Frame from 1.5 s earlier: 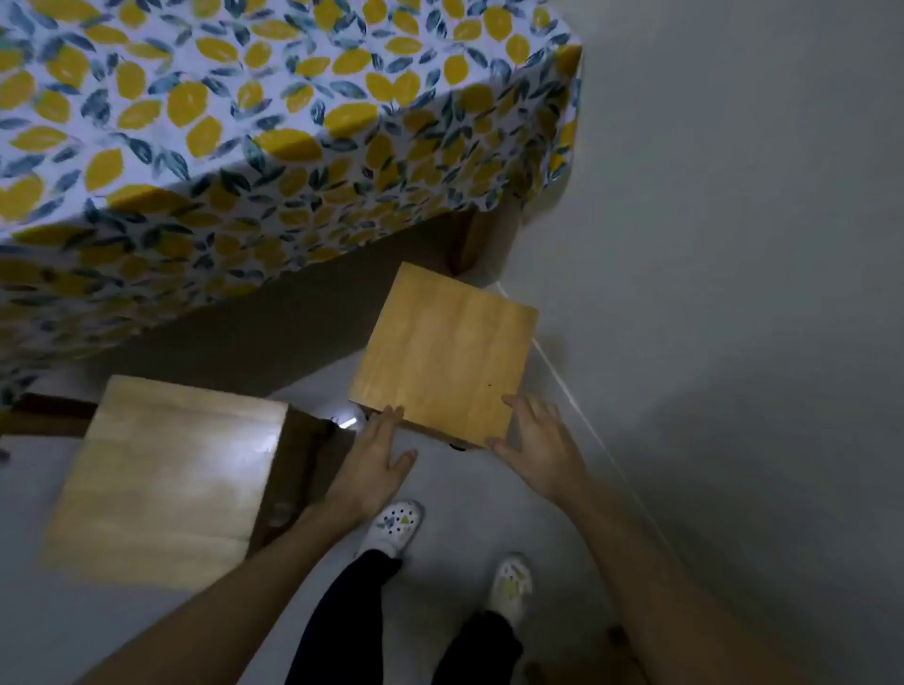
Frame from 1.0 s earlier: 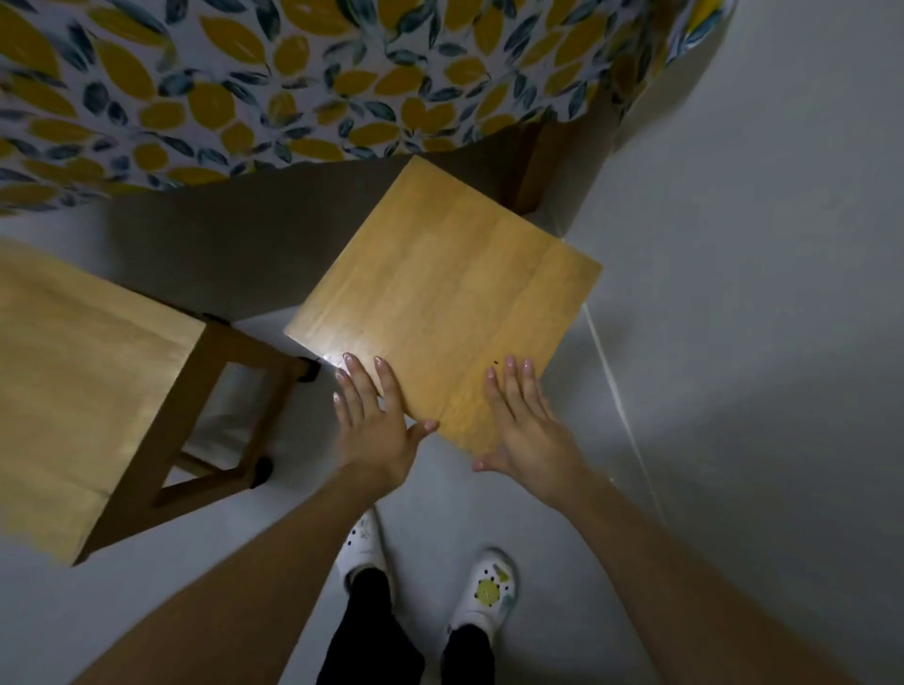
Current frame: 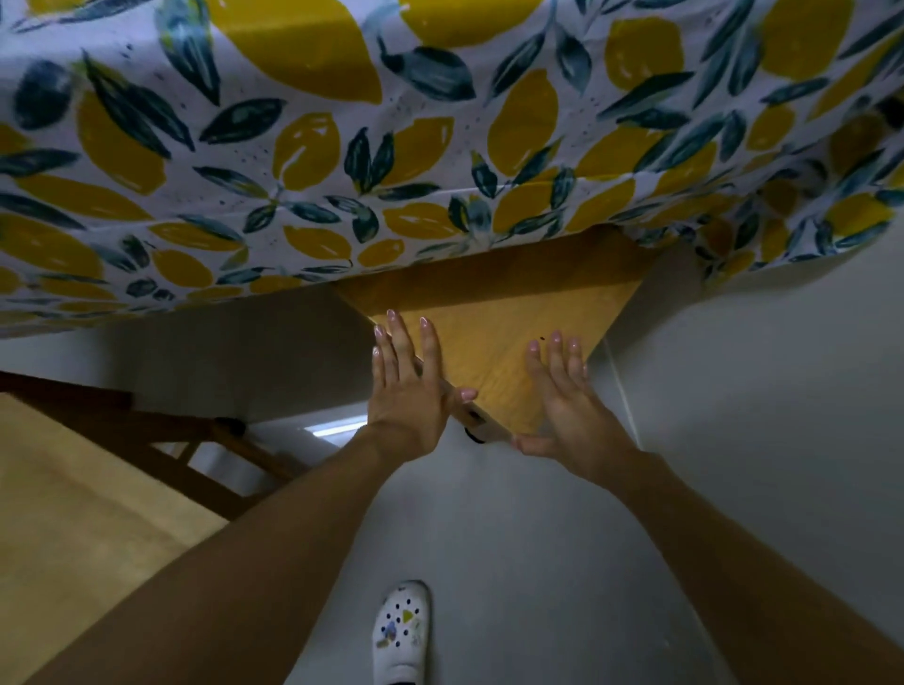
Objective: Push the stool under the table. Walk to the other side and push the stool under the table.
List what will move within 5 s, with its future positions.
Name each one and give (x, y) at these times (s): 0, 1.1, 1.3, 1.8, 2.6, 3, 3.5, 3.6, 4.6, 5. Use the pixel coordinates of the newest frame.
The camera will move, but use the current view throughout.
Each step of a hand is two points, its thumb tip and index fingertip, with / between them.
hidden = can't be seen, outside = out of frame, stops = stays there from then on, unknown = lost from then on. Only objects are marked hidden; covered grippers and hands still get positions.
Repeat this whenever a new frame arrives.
square wooden stool: (497, 304) (433, 367) (433, 367) (433, 367) (433, 367) hidden hidden hidden hidden hidden
square wooden stool: (92, 508) (181, 455) (209, 442) (216, 381) (225, 380) (259, 409) (259, 409) (259, 409) hidden hidden
left hand: (475, 383)/(423, 317) outside outside outside outside unknown
right hand: (510, 437)/(535, 342) outside outside/(115, 668) (50, 636)/(39, 538) outside unknown

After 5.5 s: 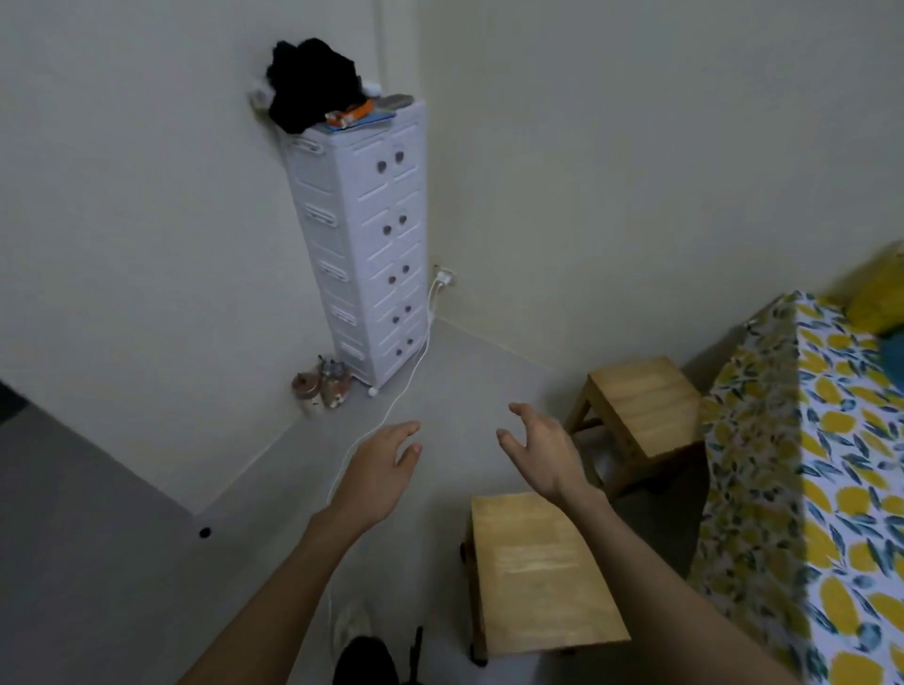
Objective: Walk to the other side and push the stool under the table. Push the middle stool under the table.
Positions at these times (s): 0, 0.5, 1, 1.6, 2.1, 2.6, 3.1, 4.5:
square wooden stool: (643, 417) (643, 417) (643, 417) (651, 415) (655, 425) (708, 433) (694, 431) (694, 431)
square wooden stool: (540, 572) (540, 572) (540, 572) (540, 572) (540, 572) (540, 572) (540, 572) (557, 611)
left hand: (418, 444)/(419, 423) (455, 310)/(464, 305) (553, 295)/(564, 293) (601, 369)/(618, 362) (612, 375)/(628, 373) (662, 398)/(679, 390) (643, 407)/(660, 399) (508, 517)/(554, 517)
right hand: (502, 431)/(514, 408) (522, 336)/(538, 336) (606, 332)/(623, 335) (607, 383)/(630, 397) (609, 393)/(632, 407) (668, 411)/(694, 425) (655, 423)/(683, 436) (500, 527)/(523, 565)

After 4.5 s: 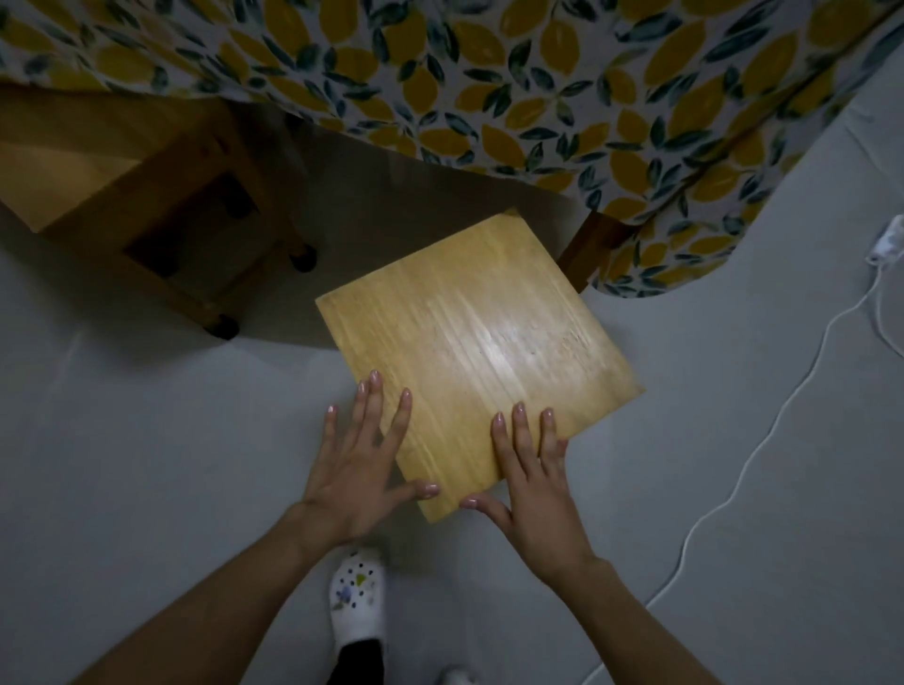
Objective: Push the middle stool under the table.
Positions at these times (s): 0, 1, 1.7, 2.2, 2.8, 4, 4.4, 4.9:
square wooden stool: (120, 177) (120, 177) (120, 177) (120, 177) (142, 174) (141, 225) (138, 215) (153, 214)
square wooden stool: (477, 360) (474, 245) (508, 291) stops
left hand: (439, 481)/(401, 386) (430, 242)/(406, 176) (311, 194)/(302, 163) outside outside outside outside outside
right hand: (463, 490)/(498, 421) (447, 251)/(479, 193) (412, 203)/(450, 188) (34, 197)/(93, 165) outside/(44, 154) (33, 240)/(55, 189) (11, 204)/(42, 159) (14, 191)/(47, 148)

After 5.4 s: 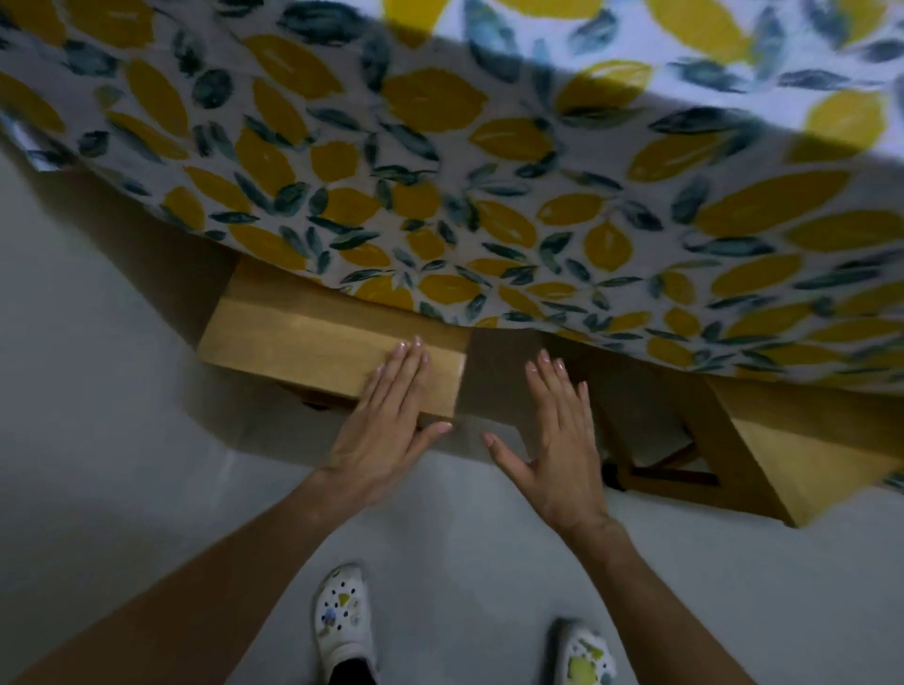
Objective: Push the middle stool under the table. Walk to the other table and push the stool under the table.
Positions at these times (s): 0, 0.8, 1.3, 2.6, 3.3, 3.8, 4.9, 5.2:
square wooden stool: (770, 438) (892, 449) (863, 440) outside (897, 444) (888, 433) outside outside
left hand: (450, 421)/(426, 350) (757, 452)/(760, 405) (759, 455)/(754, 404) (836, 604)/(800, 513) (880, 506)/(849, 429) (883, 496)/(859, 422) unknown
right hand: (487, 428)/(530, 361) (753, 487)/(801, 440) (756, 478)/(793, 441) (872, 620)/(870, 550) (903, 518)/(903, 458) outside unknown

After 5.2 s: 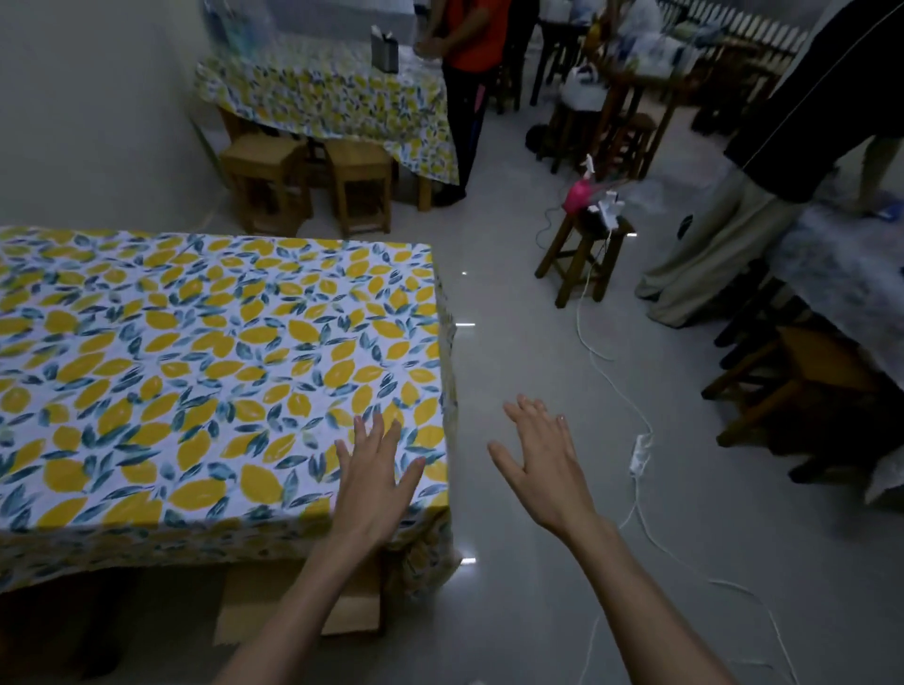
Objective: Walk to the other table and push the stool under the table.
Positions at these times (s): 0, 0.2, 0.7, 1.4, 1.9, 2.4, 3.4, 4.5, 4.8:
square wooden stool: hidden hidden hidden (173, 295) (173, 295) (173, 295) (151, 295) stops
left hand: (422, 452)/(397, 411) (464, 389)/(436, 360) (475, 251)/(449, 237) (426, 154)/(402, 152) (341, 127)/(318, 131) (249, 132)/(228, 138) (188, 275)/(169, 286) (185, 254)/(175, 266) (195, 263)/(184, 280)
right hand: (498, 443)/(507, 403) (533, 369)/(539, 339) (516, 234)/(515, 219) (449, 127)/(439, 118) (347, 93)/(330, 84) (240, 86)/(214, 96) (183, 270)/(152, 282) (165, 262)/(148, 272) (182, 263)/(155, 274)

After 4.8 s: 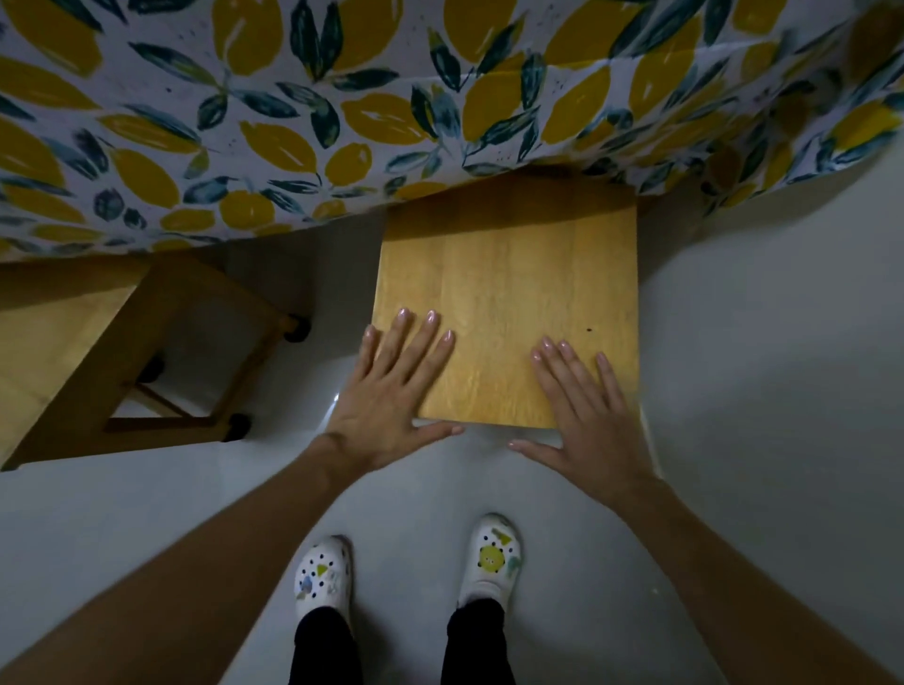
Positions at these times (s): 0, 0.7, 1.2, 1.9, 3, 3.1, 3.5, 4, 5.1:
square wooden stool: (508, 299) (536, 240) (540, 228) (578, 251) stops
square wooden stool: (92, 353) (92, 353) (92, 353) (92, 353) (77, 307) (74, 307) (79, 342) (83, 349) (26, 320)
left hand: (459, 424)/(443, 335) (523, 346)/(494, 271) (528, 309)/(500, 236) (418, 314)/(396, 254) outside outside outside outside outside
right hand: (514, 430)/(544, 351) (574, 331)/(582, 257) (581, 290)/(585, 219) (525, 281)/(554, 225) outside outside (46, 487)/(14, 416) (37, 500)/(46, 412) outside

